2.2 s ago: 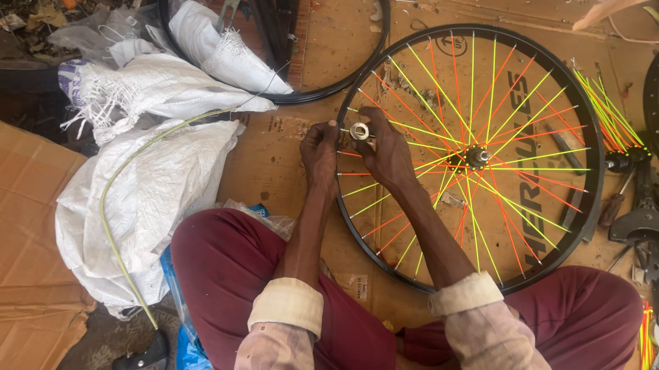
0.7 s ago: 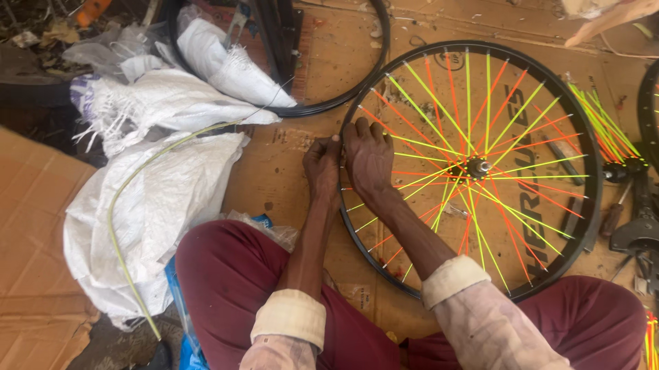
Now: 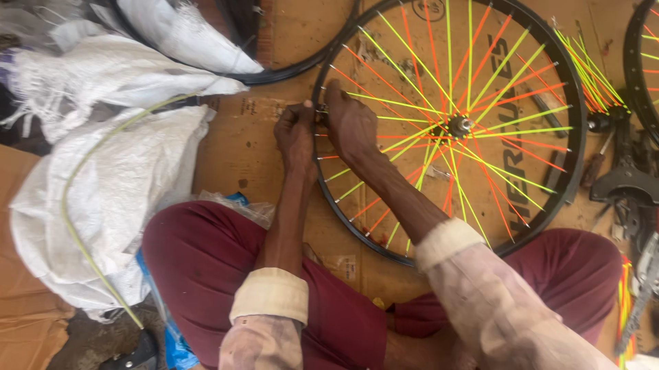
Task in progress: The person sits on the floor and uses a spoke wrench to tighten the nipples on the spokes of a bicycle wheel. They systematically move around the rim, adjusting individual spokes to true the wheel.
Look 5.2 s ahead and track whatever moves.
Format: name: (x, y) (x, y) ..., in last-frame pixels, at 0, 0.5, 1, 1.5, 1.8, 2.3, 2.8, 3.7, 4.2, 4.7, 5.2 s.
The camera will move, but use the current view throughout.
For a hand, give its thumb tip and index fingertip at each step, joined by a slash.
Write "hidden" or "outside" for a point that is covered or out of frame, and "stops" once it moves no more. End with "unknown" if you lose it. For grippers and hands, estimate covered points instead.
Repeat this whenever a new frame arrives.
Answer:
black bicycle wheel with neon spokes: (453, 128) (445, 135) (441, 133) (453, 136) (458, 129) (461, 124) (465, 122) (466, 121) (464, 121) (458, 118) (456, 116)
round metal spoke wrench: (321, 110) (332, 120) (325, 137) (337, 142) (336, 136) (337, 131) (336, 125) (350, 125) (343, 126) (346, 147) (337, 110)
left hand: (309, 101)/(315, 107) (303, 107)/(306, 120) (308, 102)/(309, 115) (321, 107)/(321, 119) (321, 101)/(321, 113) (321, 95)/(322, 109) (324, 93)/(326, 107) (328, 93)/(331, 106) (327, 95)/(329, 108) (321, 88)/(325, 96) (321, 84)/(324, 77)
right hand: (324, 111)/(334, 97) (328, 125)/(337, 117) (324, 144)/(328, 129) (339, 148)/(350, 140) (334, 146)/(345, 131) (338, 137)/(344, 126) (340, 140)/(339, 132) (345, 136)/(352, 125) (342, 138)/(346, 127) (346, 151)/(340, 137) (333, 114)/(338, 106)

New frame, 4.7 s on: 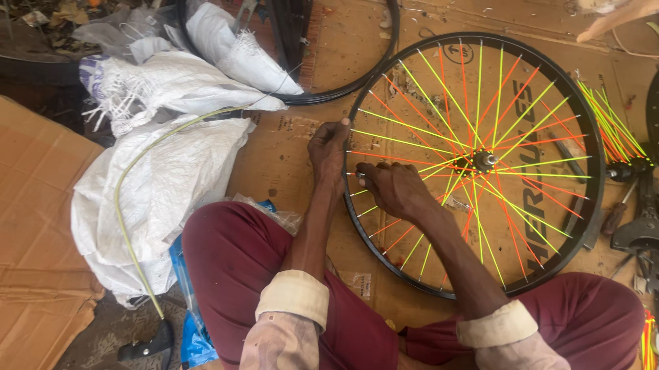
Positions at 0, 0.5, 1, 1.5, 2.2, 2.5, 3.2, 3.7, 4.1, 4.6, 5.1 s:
round metal spoke wrench: (362, 179) (357, 143) (359, 137) (362, 140) (363, 143) (363, 147) (371, 162) (363, 160) stops
left hand: (344, 121)/(347, 129) (345, 117)/(348, 112) (343, 121)/(346, 129) (346, 126)/(348, 135) (349, 130)/(353, 136) (351, 129)/(354, 138) stops
right hand: (363, 183)/(358, 169) (353, 147)/(358, 140) (358, 145)/(364, 135) (354, 147)/(364, 141) (358, 156)/(370, 140) (361, 148)/(374, 144) (370, 172)/(370, 153) (363, 169)/(369, 158) (361, 164)/(371, 153) (360, 171)/(374, 156) (363, 171)/(371, 161)

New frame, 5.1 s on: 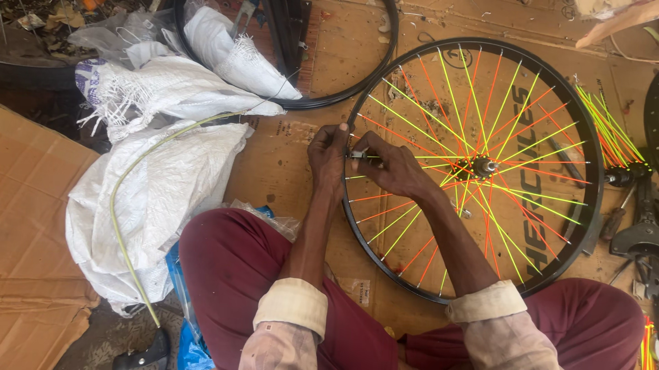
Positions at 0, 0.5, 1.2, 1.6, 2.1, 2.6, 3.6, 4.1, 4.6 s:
right hand: (355, 165)/(363, 154) (357, 162)/(365, 153) (360, 172)/(367, 162) (359, 150)/(364, 153) (358, 171)/(359, 156) (360, 163)/(361, 151) (357, 167)/(366, 155) (361, 158)/(363, 152) (366, 157)/(372, 151)

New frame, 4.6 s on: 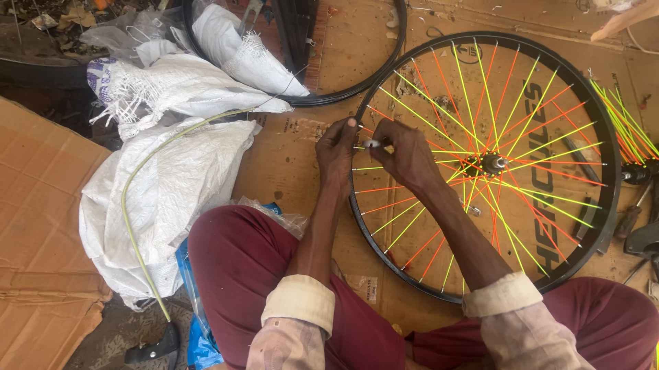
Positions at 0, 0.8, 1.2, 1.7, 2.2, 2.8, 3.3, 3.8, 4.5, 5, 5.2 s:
round metal spoke wrench: (374, 146) (364, 169) (359, 169) (359, 171) (358, 168) (362, 173) (375, 194) (357, 161) (360, 144) stops
right hand: (373, 149)/(379, 143) (360, 177)/(363, 162) (359, 175)/(364, 161) (359, 177)/(368, 165) (358, 179)/(366, 169) (359, 178)/(365, 172) (372, 205)/(369, 176) (359, 170)/(366, 156) (356, 151)/(362, 142) (354, 150)/(374, 136) (359, 147)/(371, 141)

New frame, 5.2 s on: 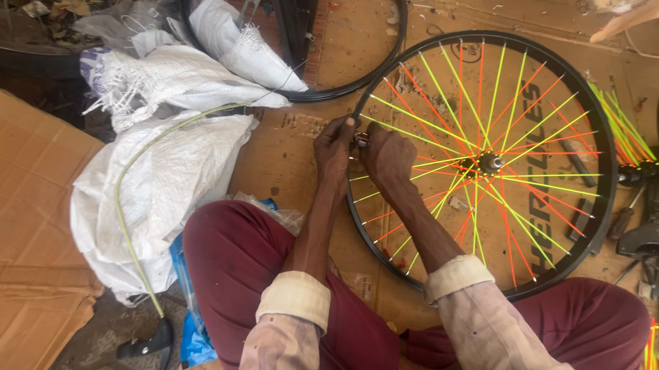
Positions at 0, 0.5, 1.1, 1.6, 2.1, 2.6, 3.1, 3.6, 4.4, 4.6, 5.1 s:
black bicycle wheel with neon spokes: (484, 164) (484, 165) (486, 165) (487, 165) (481, 169) (490, 167) (506, 167) (499, 178) (503, 183) (500, 181) (497, 177)
round metal spoke wrench: (361, 139) (363, 144) (363, 138) (364, 143) (477, 198) (522, 199) (516, 213) (438, 205) (371, 165) (365, 160) (364, 164)
left hand: (352, 122)/(356, 119) (352, 122)/(356, 119) (353, 123)/(358, 120) (352, 126)/(357, 124) (372, 130)/(351, 121) (449, 204)/(436, 156) (428, 169)/(418, 136) (357, 163)/(349, 151) (351, 169)/(355, 165) (342, 160)/(350, 156) (339, 157)/(347, 165)
right hand: (361, 142)/(372, 135) (358, 147)/(368, 143) (367, 127)/(376, 140) (364, 156)/(368, 147) (470, 206)/(481, 202) (512, 205)/(520, 210) (505, 226)/(517, 223) (432, 218)/(447, 196) (376, 173)/(381, 157) (361, 174)/(368, 161) (358, 177)/(367, 159)

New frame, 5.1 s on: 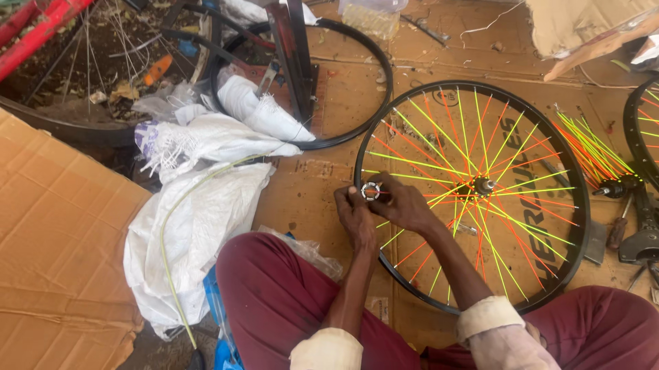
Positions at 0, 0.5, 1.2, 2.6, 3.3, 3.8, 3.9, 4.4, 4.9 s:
round metal spoke wrench: (371, 191) (369, 193) (369, 194) (373, 196) (374, 214) (367, 209) stops
right hand: (367, 202)/(373, 188) (367, 200)/(373, 190) (369, 194)/(377, 190) (373, 194)/(379, 196) (377, 221)/(377, 203) (372, 215)/(371, 205) (372, 204)/(371, 203) (370, 216)/(372, 206) (370, 217)/(370, 204)

